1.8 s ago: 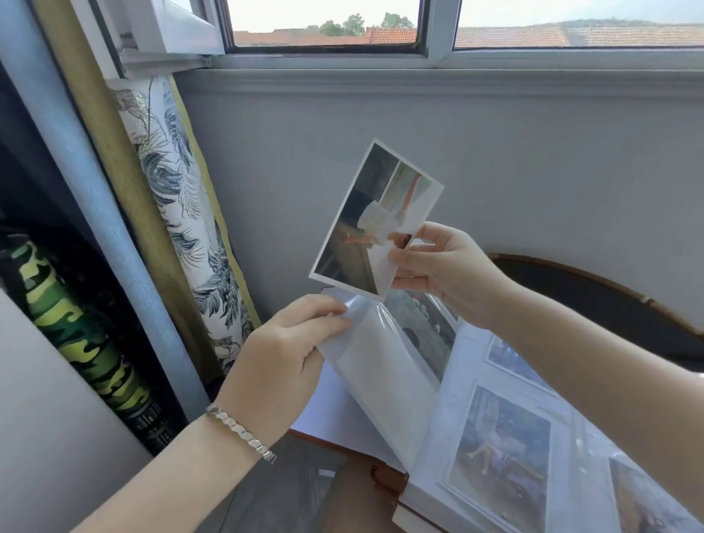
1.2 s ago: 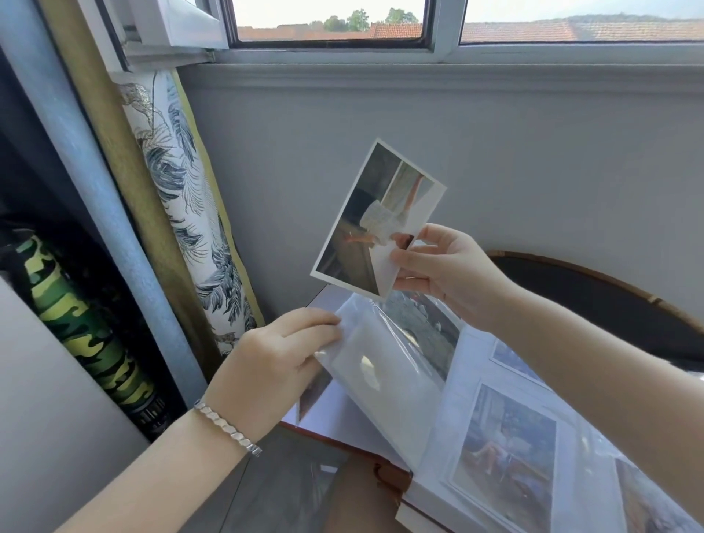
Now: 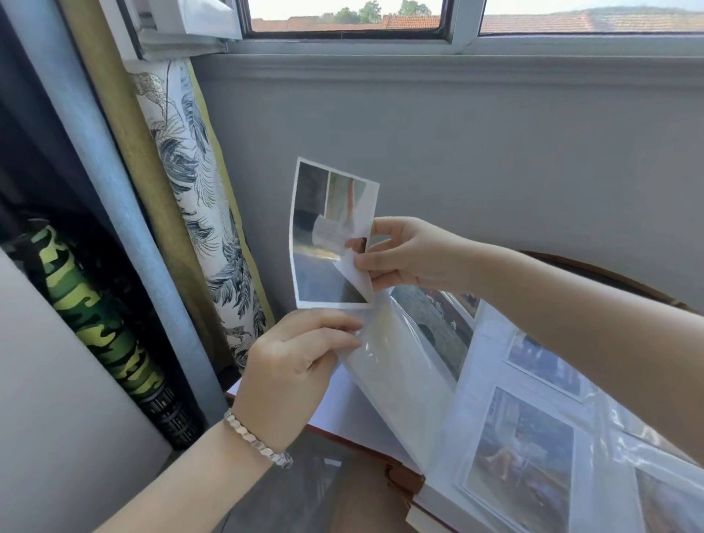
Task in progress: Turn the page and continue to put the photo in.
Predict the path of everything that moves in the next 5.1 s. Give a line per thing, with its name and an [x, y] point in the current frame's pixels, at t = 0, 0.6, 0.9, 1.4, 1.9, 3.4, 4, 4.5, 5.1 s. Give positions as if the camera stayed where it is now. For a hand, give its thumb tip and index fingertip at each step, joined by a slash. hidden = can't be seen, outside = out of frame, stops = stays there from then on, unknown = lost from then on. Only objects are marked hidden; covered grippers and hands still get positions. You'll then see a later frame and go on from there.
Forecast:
photo album: [460, 379] [458, 379] [459, 379] [457, 379] [459, 379] [455, 381] [450, 377] [431, 385] [451, 384]
photo of person in white shirt: [332, 235] [347, 278] [347, 290] [377, 358] [388, 370] [382, 389] [360, 399] stops
left hand: [344, 327]/[359, 327] [338, 321]/[336, 290] [344, 326]/[291, 250] [314, 331]/[320, 308] [322, 328]/[323, 310] [293, 370]/[308, 366] [462, 360]/[471, 337] [563, 409]/[534, 350] [621, 415]/[653, 364]
right hand: [350, 265]/[336, 249] [363, 285]/[345, 275] [345, 235]/[326, 224] [354, 286]/[342, 292] [361, 323]/[346, 314] [376, 349]/[364, 325] [455, 370]/[438, 362] outside outside

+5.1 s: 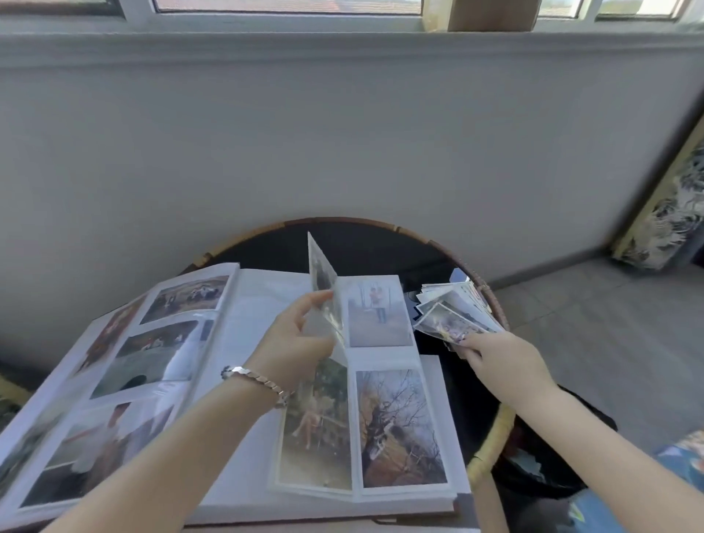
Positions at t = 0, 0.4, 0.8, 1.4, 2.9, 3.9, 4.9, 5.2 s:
photo of group on rocks: [454, 329] [451, 261] [347, 306] [398, 288] [306, 297] [284, 298] [277, 299] [277, 299]
photo of two people at a doorway: hidden [468, 323] [468, 323] [468, 323] [468, 323] [468, 323] [457, 335] [461, 330]
left hand: [324, 339]/[337, 288] [387, 291]/[392, 294] [343, 318]/[338, 307] [334, 302]/[318, 284] [308, 343]/[267, 305] [308, 342]/[272, 308] [307, 345]/[274, 310] [304, 345]/[278, 312]
right hand: [460, 334]/[459, 350] [479, 292]/[473, 275] [376, 299]/[394, 279] [421, 297]/[418, 289] [340, 294]/[344, 288] [320, 294]/[330, 301] [434, 309]/[439, 294] [484, 386]/[489, 374]

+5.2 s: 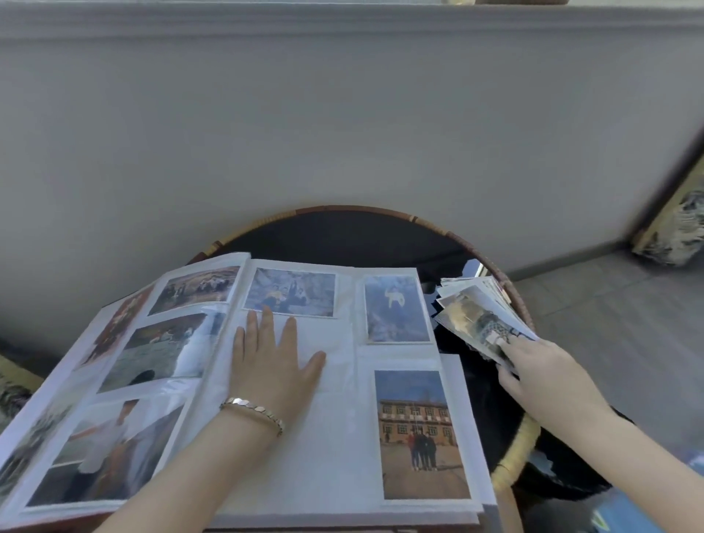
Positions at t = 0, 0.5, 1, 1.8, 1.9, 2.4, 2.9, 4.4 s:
photo of two people at a doorway: [484, 329] [459, 318] [419, 350] [399, 361] [394, 364] [346, 354] [316, 357] [302, 355]
left hand: [319, 341]/[291, 305] [358, 377]/[312, 324] [359, 352]/[327, 338] [337, 344]/[338, 358] [340, 341]/[341, 354] [339, 346]/[335, 351] [298, 396]/[232, 326] [295, 397]/[233, 331]
right hand: [508, 388]/[514, 376] [491, 339]/[469, 321] [461, 367]/[437, 349] [417, 369]/[437, 309] [409, 369]/[428, 308] [367, 355]/[377, 309] [356, 342]/[357, 320] [349, 319]/[351, 329]

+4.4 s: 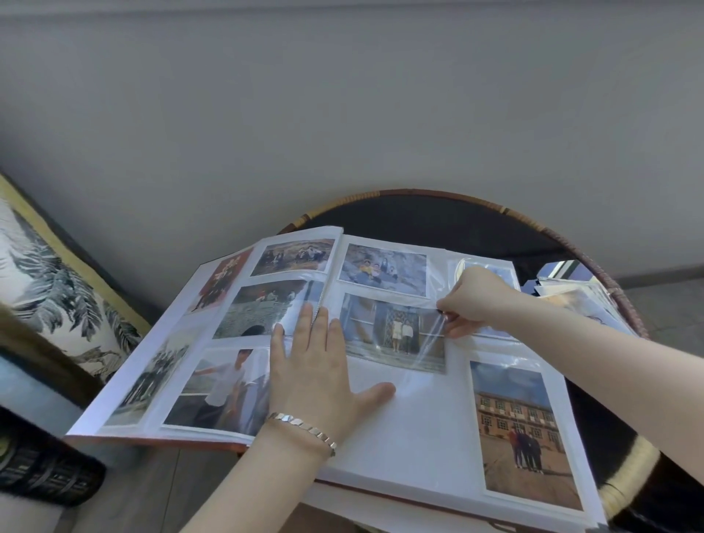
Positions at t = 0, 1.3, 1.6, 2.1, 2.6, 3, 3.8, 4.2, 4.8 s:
photo of two people at a doorway: [393, 333] [378, 331] stops
photo of two people in a field: [583, 308] [598, 328] [597, 338] [551, 398] [516, 426] [563, 403] [512, 457] [444, 439] [385, 428]
left hand: [392, 372]/[334, 299] [450, 393]/[413, 332] [453, 404]/[409, 352] [442, 395]/[421, 395] [450, 440]/[431, 428] [466, 410]/[438, 414] [408, 417]/[394, 412] [381, 454]/[329, 399] [367, 473]/[329, 386]
right hand: [441, 305]/[445, 315] [581, 354]/[606, 367] [590, 359]/[604, 372] [587, 389]/[560, 380] [546, 392]/[550, 370] [597, 400]/[591, 388] [541, 467]/[552, 397] [475, 443]/[487, 377] [440, 402]/[436, 387]

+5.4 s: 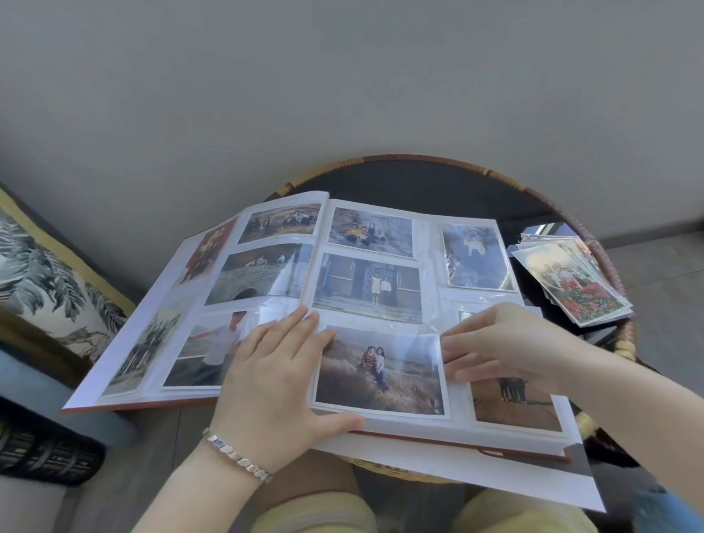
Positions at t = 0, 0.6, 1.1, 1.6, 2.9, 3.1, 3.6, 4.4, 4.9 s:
photo album: [306, 297] [306, 297] [306, 297] [306, 297] [301, 298] [300, 297] [313, 292] [313, 288] [320, 285]
left hand: [366, 415]/[327, 354] [366, 413]/[325, 356] [366, 415]/[327, 354] [364, 417]/[325, 353] [395, 405]/[426, 361] [398, 404]/[432, 361] [440, 289]/[429, 251] [145, 345]/[140, 278] [128, 335]/[58, 338]
right hand: [434, 348]/[433, 347] [418, 334]/[428, 338] [428, 339]/[434, 341] [417, 355]/[429, 360] [499, 322]/[507, 319] [509, 315]/[519, 306] [496, 158]/[484, 174] [348, 426]/[317, 322] [363, 448]/[369, 361]

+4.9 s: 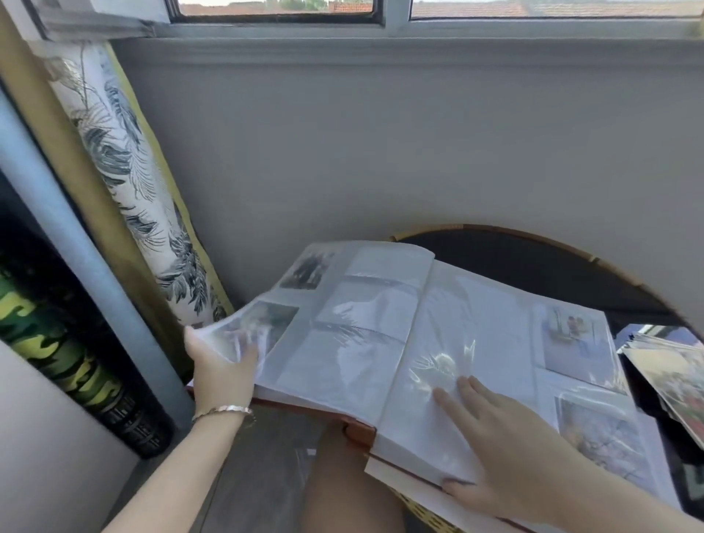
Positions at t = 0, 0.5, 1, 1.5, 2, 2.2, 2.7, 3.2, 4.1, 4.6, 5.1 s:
photo album: [409, 335] [407, 341] [413, 339] [426, 357] [426, 357] [426, 357] [426, 357] [426, 357] [417, 358] [415, 358] [421, 359]
photo of group with red flowers: [675, 387] [675, 387] [675, 387] [675, 387] [694, 389] [684, 405] [695, 410] [686, 346] outside outside outside
left hand: [257, 339]/[209, 329] [363, 438]/[381, 355] [374, 437]/[390, 360] [469, 395]/[452, 343] [463, 358]/[456, 339] [464, 357]/[456, 339] [542, 365]/[561, 360] [698, 356]/[686, 382] [673, 481]/[635, 478] [577, 402]/[586, 387] [585, 397]/[603, 400]
right hand: [448, 506]/[456, 422] [478, 475]/[467, 445] [503, 474]/[466, 424] [574, 424]/[555, 417] [654, 405]/[678, 418] [692, 400]/outside outside [691, 392]/[681, 381] outside outside outside

